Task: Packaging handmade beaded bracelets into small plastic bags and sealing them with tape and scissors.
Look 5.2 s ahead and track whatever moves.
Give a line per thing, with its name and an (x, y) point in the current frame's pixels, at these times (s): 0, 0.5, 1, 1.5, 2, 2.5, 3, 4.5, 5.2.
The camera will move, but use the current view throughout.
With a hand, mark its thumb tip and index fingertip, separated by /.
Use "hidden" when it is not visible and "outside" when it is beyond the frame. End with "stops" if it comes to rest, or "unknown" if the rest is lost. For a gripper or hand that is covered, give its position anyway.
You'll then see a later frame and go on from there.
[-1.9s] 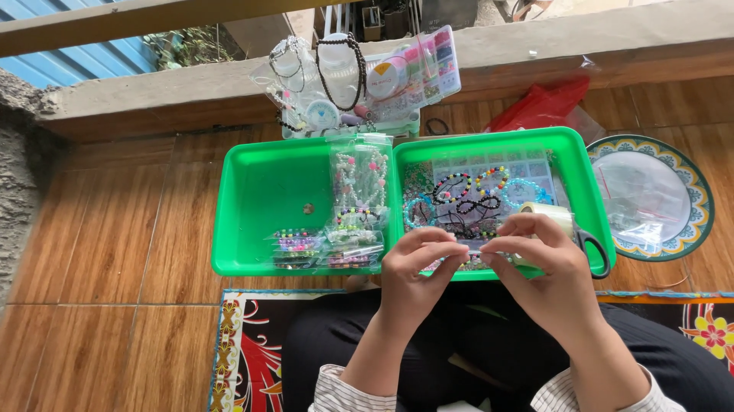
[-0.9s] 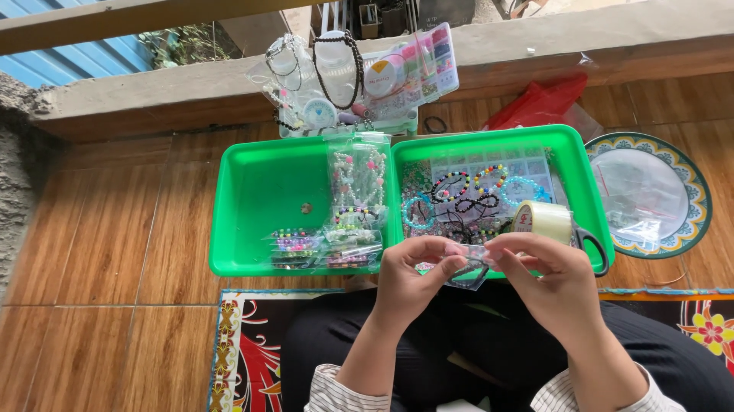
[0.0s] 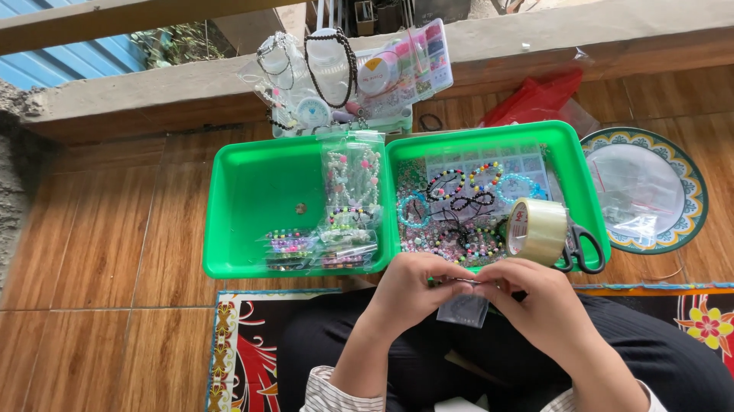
small clear bag with black bead bracelet: (463, 306) (470, 283) hidden hidden hidden (472, 292) (471, 292) (418, 308) (436, 302)
black-handled scissors: (572, 233) (572, 234) (578, 224) (519, 340) (518, 323) (509, 318) (508, 319) (467, 238) (457, 224)
left hand: (468, 293)/(474, 274) (460, 274)/(464, 270) (449, 266)/(454, 277) (522, 250)/(509, 236) (517, 248)/(507, 246) (509, 248)/(506, 247) (505, 244)/(499, 244) (461, 263)/(460, 259) (439, 248)/(498, 242)
right hand: (482, 295)/(481, 284) (580, 247)/(586, 232) (578, 263)/(604, 231) (541, 399)/(485, 352) (528, 346)/(488, 330) (507, 338)/(486, 330) (508, 342)/(483, 332) (479, 284)/(495, 246) (531, 297)/(535, 289)

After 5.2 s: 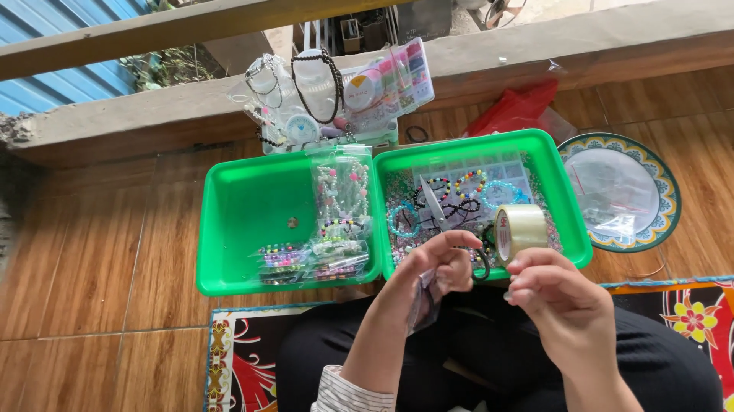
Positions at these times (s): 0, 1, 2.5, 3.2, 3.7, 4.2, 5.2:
small clear bag with black bead bracelet: (422, 303) (456, 319) (474, 301) (451, 298) (283, 236) (278, 238) (269, 242)
left hand: (423, 250)/(480, 242) (429, 254)/(498, 253) (486, 270)/(482, 264) (449, 313)/(450, 293) (264, 237)/(275, 234) (293, 230)/(300, 213) (489, 210)/(494, 217)
right hand: (514, 295)/(517, 287) (464, 293)/(466, 287) (490, 279)/(495, 266) (475, 302)/(477, 292) (309, 269)/(290, 248) (599, 184)/(598, 174) (605, 215)/(600, 215)

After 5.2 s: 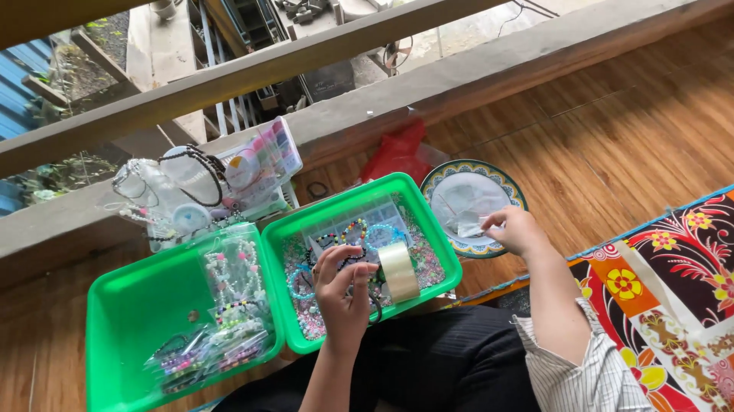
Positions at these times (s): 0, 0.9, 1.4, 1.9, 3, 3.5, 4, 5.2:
small clear plastic bag: (473, 225) (324, 383) (261, 379) (272, 373) (303, 381) (306, 398) (307, 399) (310, 373)
light blue bead bracelet: (302, 283) (302, 283) (302, 283) (291, 294) (315, 353) (313, 355) (307, 355) (314, 353)
left hand: (368, 266)/(376, 270) (305, 391)/(308, 341) (253, 336)/(265, 334) (269, 360)/(275, 350) (306, 365)/(307, 355) (317, 362)/(315, 348) (312, 355)/(317, 339) (308, 346)/(320, 330)
right hand: (488, 232)/(485, 233) (346, 353)/(338, 343) (305, 292)/(308, 296) (305, 292)/(301, 286) (328, 352)/(308, 345) (322, 354)/(305, 346) (330, 347)/(315, 344) (338, 345)/(307, 339)

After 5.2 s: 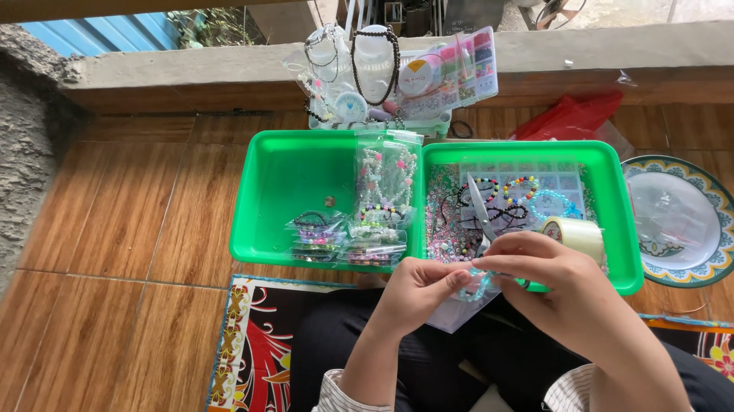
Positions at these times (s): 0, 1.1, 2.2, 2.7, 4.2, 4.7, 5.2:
black-handled scissors: (485, 229) (485, 229) (485, 229) (485, 229) (485, 229) (501, 232) (502, 250)
small clear plastic bag: (461, 302) (464, 290) (463, 293) (482, 309) (469, 303) (441, 272) (430, 271)
light blue bead bracelet: (473, 286) (457, 293) (462, 293) (481, 309) (469, 303) (440, 273) (429, 272)
left hand: (465, 277)/(474, 267) (461, 271)/(476, 266) (464, 263)/(467, 237) (464, 288)/(471, 253) (465, 287)/(470, 273) (435, 250)/(444, 249) (411, 249)/(426, 242)
right hand: (506, 289)/(478, 269) (519, 276)/(513, 230) (476, 274)/(478, 258) (504, 292)/(493, 274) (488, 288)/(484, 274) (492, 276)/(493, 266) (504, 296)/(519, 251)

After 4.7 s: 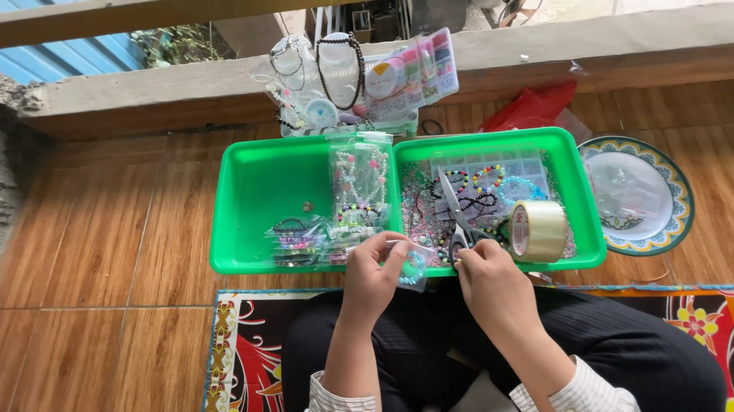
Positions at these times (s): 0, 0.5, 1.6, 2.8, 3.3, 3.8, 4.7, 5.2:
black-handled scissors: (461, 223) (457, 238) (520, 323) (513, 316) (513, 313) (514, 307) (511, 325) (616, 247)
roll of clear tape: (537, 231) (537, 231) (540, 228) (536, 227) (530, 226) (529, 227) (520, 229) (511, 231)
left hand: (404, 247)/(413, 245) (382, 247)/(395, 239) (527, 243)/(515, 245) (516, 242)/(510, 244) (513, 242)/(507, 244) (512, 246)/(507, 248) (502, 241)/(501, 245) (490, 229)/(496, 247)
right hand: (462, 266)/(462, 257) (475, 285)/(485, 241) (518, 346)/(492, 325) (508, 331)/(490, 317) (504, 334)/(491, 320) (505, 327)/(492, 315) (506, 344)/(490, 327) (610, 289)/(593, 247)

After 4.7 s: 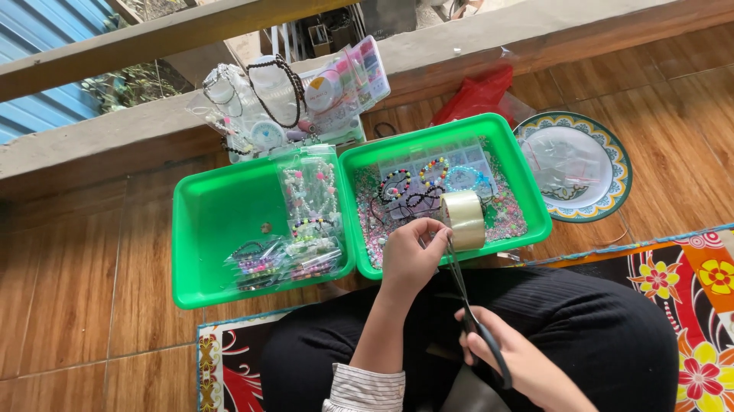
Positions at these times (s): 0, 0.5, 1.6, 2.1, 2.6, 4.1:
black-handled scissors: (469, 315) (548, 225) (503, 187) (503, 188) (502, 188) (470, 327)
left hand: (447, 235)/(447, 238) (433, 225)/(443, 241) (445, 236)/(444, 237) stops
right hand: (468, 334)/(455, 318) (549, 266)/(532, 227) (471, 206)/(498, 186) (471, 207)/(497, 187) (471, 207)/(496, 186) (460, 344)/(458, 325)

